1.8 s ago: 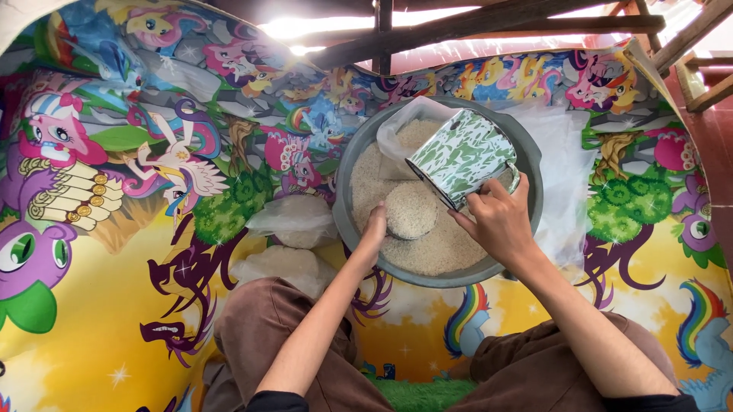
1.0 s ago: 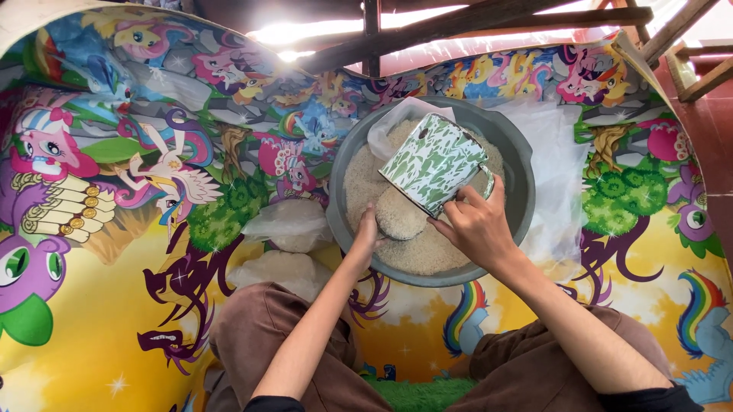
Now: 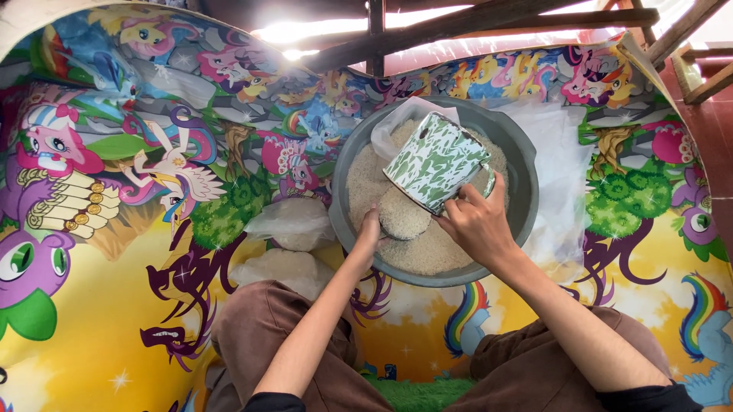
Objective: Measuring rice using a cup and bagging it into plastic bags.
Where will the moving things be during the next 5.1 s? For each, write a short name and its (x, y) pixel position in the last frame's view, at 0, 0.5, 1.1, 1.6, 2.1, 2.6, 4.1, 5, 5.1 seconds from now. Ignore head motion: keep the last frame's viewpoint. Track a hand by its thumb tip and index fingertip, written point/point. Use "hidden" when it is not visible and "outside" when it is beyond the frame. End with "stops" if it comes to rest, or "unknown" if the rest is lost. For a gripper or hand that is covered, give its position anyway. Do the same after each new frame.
green and white marbled enamel mug: (438, 162) (486, 163) (502, 175) (526, 175) (614, 236) (591, 233) (581, 247) stops
gray plastic pipe: hidden hidden hidden (514, 259) (514, 259) (514, 259) (528, 236) (560, 277) (524, 264)
left hand: (378, 199)/(376, 206) (372, 197)/(369, 207) (368, 198)/(364, 206) (365, 205)/(360, 205) (371, 238)/(376, 217) (374, 233)/(373, 220) (371, 226)/(369, 216) (445, 242)/(455, 232) (417, 248)/(418, 243)
right hand: (439, 210)/(453, 206) (476, 209)/(493, 207) (489, 216)/(503, 221) (512, 219)/(523, 219) (611, 231)/(612, 246) (599, 266)/(612, 267) (530, 249)/(527, 242) (656, 320)/(627, 269) (610, 296)/(586, 247)

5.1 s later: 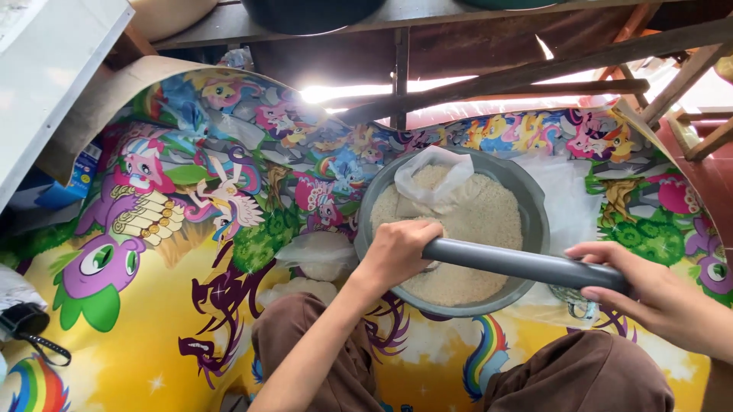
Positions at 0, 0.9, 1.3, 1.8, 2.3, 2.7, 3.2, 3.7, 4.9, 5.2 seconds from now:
gray plastic pipe: (518, 263) (432, 210) (438, 208) (432, 206) (420, 209) (420, 213) (419, 216) (419, 217) (416, 220) (414, 219)
left hand: (431, 246)/(431, 239) (383, 217)/(386, 197) (392, 213)/(393, 195) (385, 212)/(385, 194) (378, 216)/(375, 200) (377, 222)/(376, 204) (372, 226)/(373, 207) (372, 231)/(377, 209) stops
right hand: (591, 293)/(570, 254) (479, 222)/(481, 201) (481, 222)/(486, 206) (476, 219)/(478, 199) (460, 215)/(461, 197) (461, 220)/(461, 203) (460, 223)/(460, 206) (460, 223)/(459, 208) (456, 224)/(457, 214) (453, 224)/(455, 208)

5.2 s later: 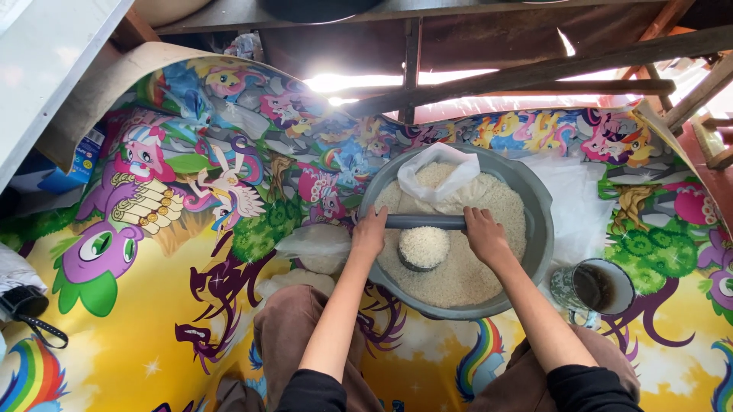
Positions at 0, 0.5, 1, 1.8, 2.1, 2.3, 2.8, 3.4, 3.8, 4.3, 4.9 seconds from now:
right hand: (464, 229)/(467, 212) (465, 236)/(470, 201) (464, 239)/(469, 199) (466, 236)/(470, 201) (465, 237)/(470, 203) (467, 240)/(469, 208) (467, 242)/(471, 208) (468, 243)/(472, 203) (468, 244)/(472, 199) stops

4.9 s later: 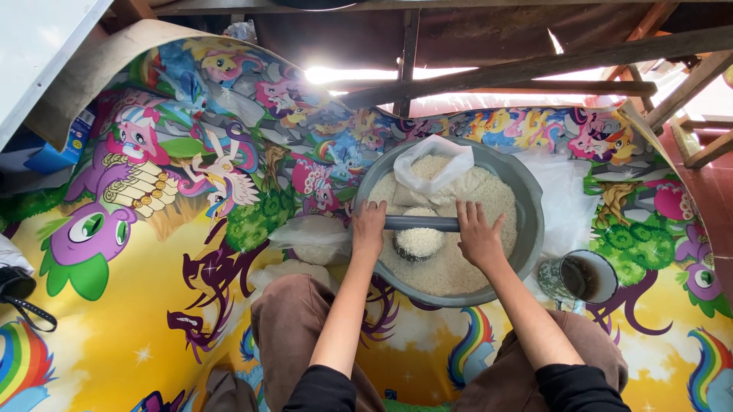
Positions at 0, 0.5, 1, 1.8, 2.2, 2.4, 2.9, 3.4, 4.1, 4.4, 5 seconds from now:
gray plastic pipe: (420, 223) (421, 225) (422, 225) (421, 227) (421, 228) (421, 229) (423, 233) (424, 235) (424, 236) (423, 239) (423, 244)
left hand: (372, 228)/(383, 206) (374, 229)/(384, 215) (374, 234)/(383, 219) (375, 232)/(385, 216) (377, 232)/(382, 216) (378, 232)/(382, 218) (376, 237)/(381, 231) (377, 239)/(383, 231) (377, 237)/(384, 228) (376, 239)/(383, 227) (375, 247)/(385, 228)
right hand: (461, 245)/(460, 199) (465, 252)/(459, 204) (468, 259)/(462, 210) (469, 244)/(469, 214) (464, 248)/(465, 220) (459, 249)/(462, 218) (459, 250)/(461, 217) (461, 252)/(461, 217) (464, 260)/(462, 212) (464, 263)/(463, 212) (470, 268)/(463, 226)

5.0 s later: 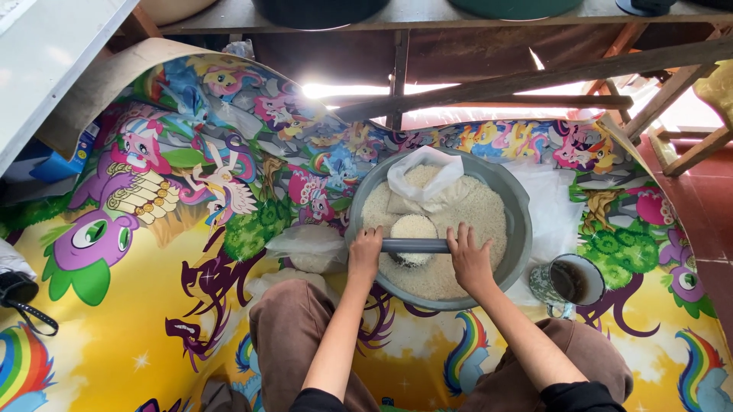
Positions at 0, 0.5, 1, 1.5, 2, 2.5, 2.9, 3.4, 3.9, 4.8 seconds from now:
gray plastic pipe: (415, 245) (416, 248) (415, 247) (414, 246) (415, 249) (424, 266) (541, 231) (597, 289) (572, 290) (574, 288)
left hand: (368, 248)/(378, 230) (372, 247)/(381, 229) (371, 254)/(381, 238) (374, 251)/(381, 240) (376, 248)/(382, 241) (387, 256)/(398, 247) (404, 256)/(390, 226) (391, 272)/(382, 241) (391, 271)/(387, 245) (391, 266)/(395, 246)
right hand: (461, 267)/(452, 226) (467, 270)/(455, 232) (468, 271)/(452, 234) (460, 268)/(457, 237) (455, 262)/(458, 242) (456, 285)/(457, 268) (570, 268)/(576, 258) (604, 316)/(612, 317) (579, 317)/(579, 321) (409, 258)/(443, 230)

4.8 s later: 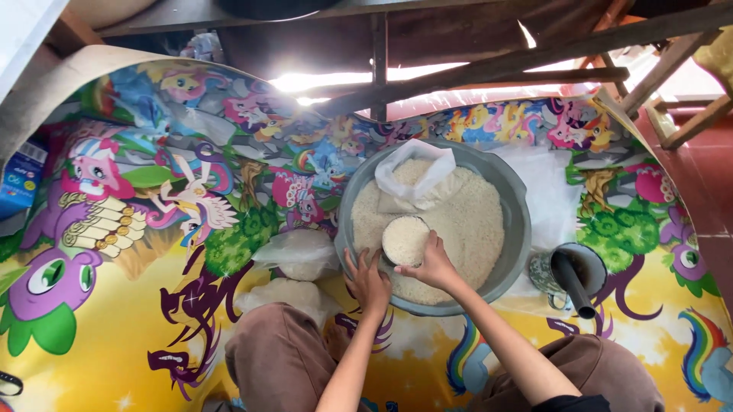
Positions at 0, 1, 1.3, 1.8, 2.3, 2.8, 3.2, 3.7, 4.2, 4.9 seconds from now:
round metal measuring cup: (407, 241) (415, 238) (468, 238) (469, 234) stops
open plastic bag of rice: (416, 176) (416, 176) (416, 176) (416, 176) (416, 176) (416, 175) (415, 197) (410, 233) (407, 242) (407, 250)
left hand: (378, 275)/(381, 252) (372, 271)/(375, 249) (371, 270)/(374, 254) (373, 272)/(378, 259) (374, 266)/(380, 256) (378, 265)/(386, 261) (377, 264)/(384, 260) (403, 248)/(386, 230) (370, 236)/(372, 233) (370, 247)/(379, 237)
right hand: (396, 268)/(431, 231) (397, 260)/(440, 216) (446, 257)/(495, 219) (450, 255)/(491, 212) (434, 219)/(460, 189) (415, 209)/(421, 200) (407, 227)/(413, 233) (411, 281)/(409, 279) (411, 266)/(423, 273) (438, 273)/(439, 271)

